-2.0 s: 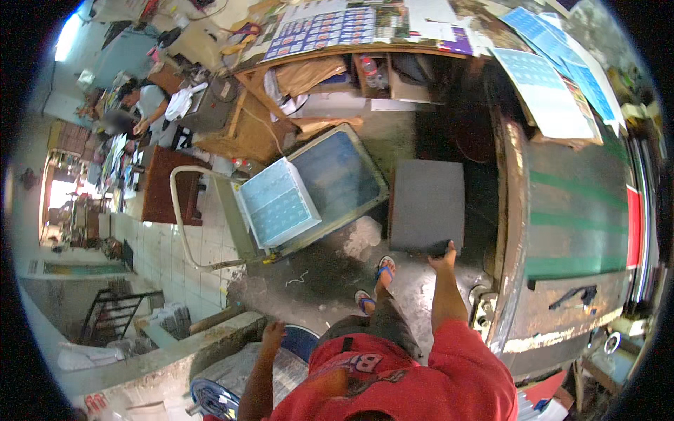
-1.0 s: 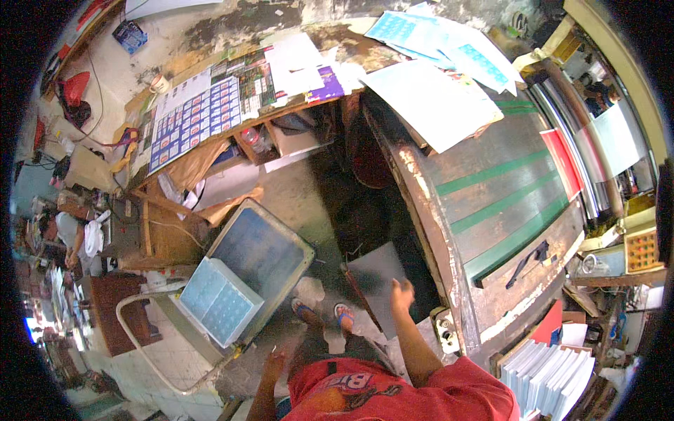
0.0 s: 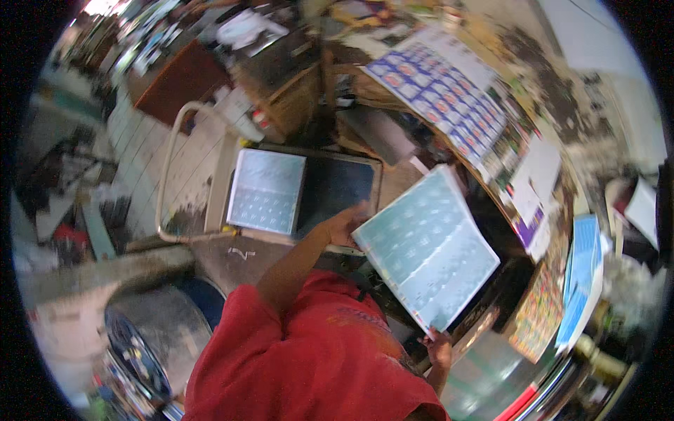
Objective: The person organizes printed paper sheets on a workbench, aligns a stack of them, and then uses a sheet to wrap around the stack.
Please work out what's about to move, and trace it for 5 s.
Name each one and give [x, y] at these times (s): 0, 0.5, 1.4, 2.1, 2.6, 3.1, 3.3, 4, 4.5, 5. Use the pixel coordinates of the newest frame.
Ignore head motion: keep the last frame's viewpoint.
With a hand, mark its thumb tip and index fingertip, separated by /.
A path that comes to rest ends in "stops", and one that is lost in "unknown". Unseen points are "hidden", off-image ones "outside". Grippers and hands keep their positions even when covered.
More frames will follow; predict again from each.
stack of blue printed sheets: [427, 250] [285, 201] [254, 194] [268, 200] [309, 213] [465, 115] [501, 105] [501, 83] [502, 92] [511, 87]
left hand: [361, 210]/[377, 229] [288, 248]/[287, 243] [271, 228]/[267, 234] [252, 233]/[263, 232] [262, 258]/[276, 252] [340, 132]/[348, 131] [390, 82]/[395, 83] [475, 70]/[445, 37] [471, 91]/[440, 43] [386, 66]/[397, 74]
right hand: [434, 329]/[431, 328] [376, 198]/[378, 194] [279, 169]/[286, 159] [308, 174]/[311, 186] [381, 208]/[374, 218] [532, 187]/[523, 178] [545, 169]/[538, 159] [584, 152]/[569, 140] [574, 178]/[563, 158] [573, 165]/[559, 143]

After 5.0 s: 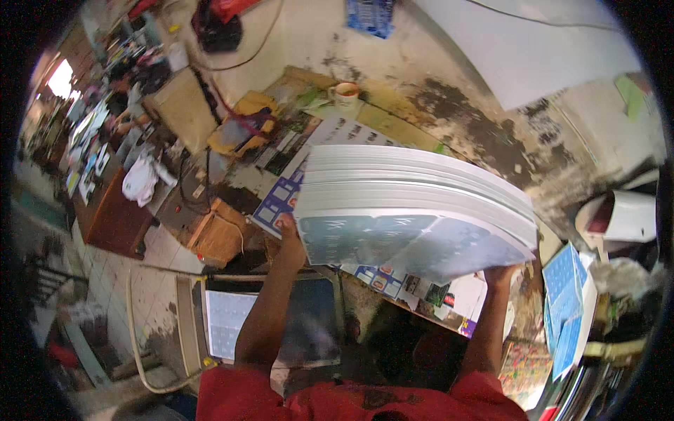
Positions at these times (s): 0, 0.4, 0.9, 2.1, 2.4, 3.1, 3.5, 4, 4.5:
stack of blue printed sheets: [416, 216] [450, 236] [406, 224] [309, 222] [315, 218] [265, 265] stops
stack of blue printed sheets: [226, 324] [226, 324] [226, 324] [226, 324] [226, 324] [226, 324] [239, 329] [255, 345] [267, 355]
left hand: [274, 215]/[295, 210] [306, 182]/[296, 138] [326, 234]/[304, 170] [272, 256]/[290, 255] [277, 241]/[294, 246] [260, 359]/[268, 362] [270, 355]/[279, 354] [246, 364]/[250, 365] [250, 382]/[251, 384]
right hand: [524, 253]/[503, 232] [526, 225]/[526, 192] [518, 268]/[511, 247] [335, 157]/[340, 153] [349, 107]/[349, 99] [255, 304]/[262, 294] [253, 301]/[260, 286] [287, 335]/[299, 334] [287, 338]/[300, 338]

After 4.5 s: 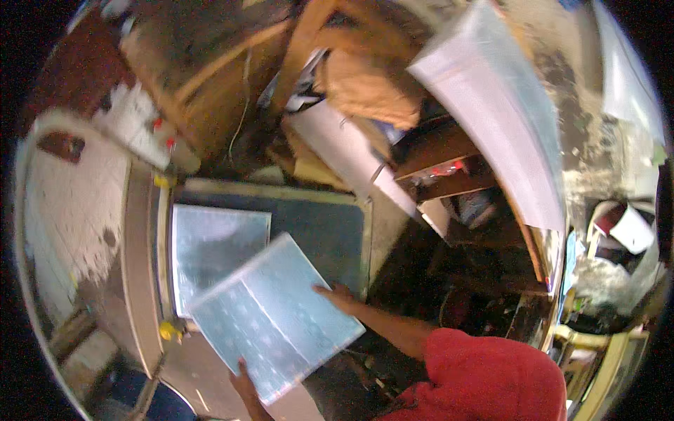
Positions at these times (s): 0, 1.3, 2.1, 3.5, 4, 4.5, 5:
stack of blue printed sheets: [276, 318] [549, 120] hidden [521, 103] stops
stack of blue printed sheets: [216, 244] [216, 244] [217, 265] [613, 265] [569, 247] [568, 277] [568, 277]
left hand: [240, 362]/[235, 361] [554, 176]/[508, 181] [244, 305]/[256, 311] [542, 320]/[528, 305] [529, 280]/[510, 278] outside outside

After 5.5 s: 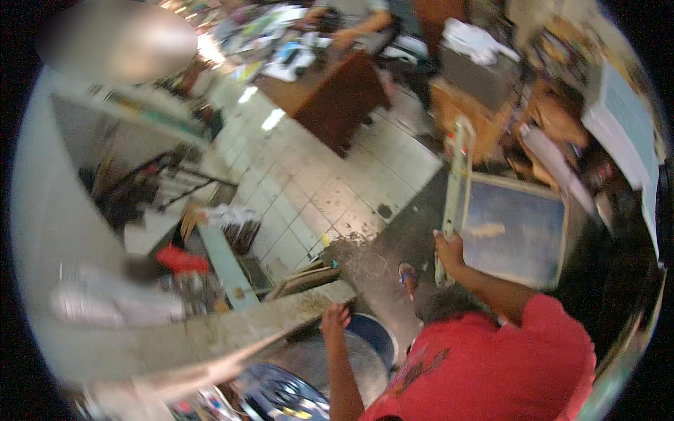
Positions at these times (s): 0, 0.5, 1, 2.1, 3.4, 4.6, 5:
left hand: [333, 307]/[337, 304] [410, 170]/[410, 157] [389, 157]/[404, 150] [274, 159]/[282, 150] [221, 134]/[232, 129] [214, 103]/[219, 98] [213, 103]/[219, 97]
right hand: [436, 231]/[440, 232] [411, 226]/[420, 230] [374, 236]/[387, 243] [259, 220]/[265, 228] [203, 176]/[205, 181] [202, 124]/[203, 127] [191, 117]/[192, 119]

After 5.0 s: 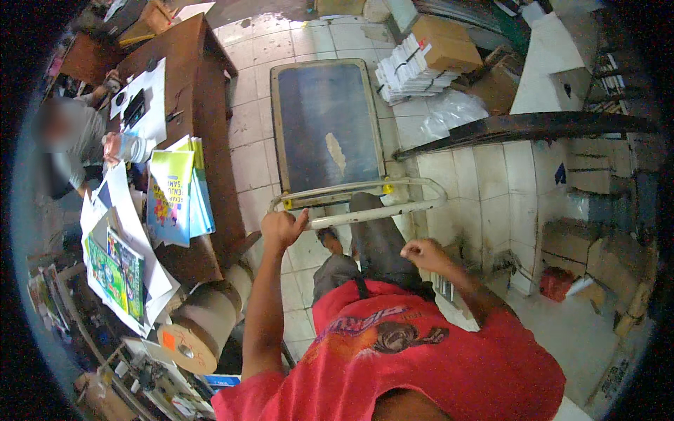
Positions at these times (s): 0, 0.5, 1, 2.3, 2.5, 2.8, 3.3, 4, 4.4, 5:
left hand: [307, 212]/[290, 229] [309, 208]/[291, 217] [304, 215]/[284, 211] [267, 103]/[261, 96] [265, 109]/[260, 102] [275, 118]/[268, 112] [282, 139]/[267, 136] [279, 205]/[287, 208] [271, 234]/[279, 237] [231, 163]/[242, 164]
right hand: [404, 256]/[407, 255] [458, 215]/[459, 216] [528, 125]/[529, 126] [549, 140]/[551, 133] [401, 184]/[404, 180] [353, 203]/[355, 199] [531, 130]/[531, 129] [399, 185]/[393, 194] [414, 204]/[407, 212] [424, 156]/[411, 160]

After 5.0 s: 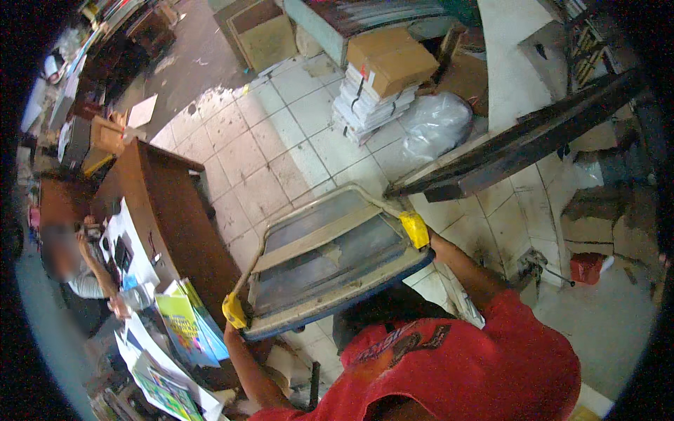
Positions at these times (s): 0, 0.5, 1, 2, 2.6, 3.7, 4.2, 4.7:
left hand: [228, 294]/[238, 289] [224, 290]/[236, 288] [212, 263]/[226, 263] [318, 169]/[332, 169] [345, 151]/[354, 157] outside [121, 44]/[123, 40] [183, 169]/[183, 174]
right hand: [414, 220]/[402, 229] [399, 163]/[393, 177] [376, 152]/[375, 165] [470, 69]/[467, 81] [498, 74]/[491, 83] [367, 75]/[368, 69] [332, 123]/[340, 126] [249, 42]/[255, 44]

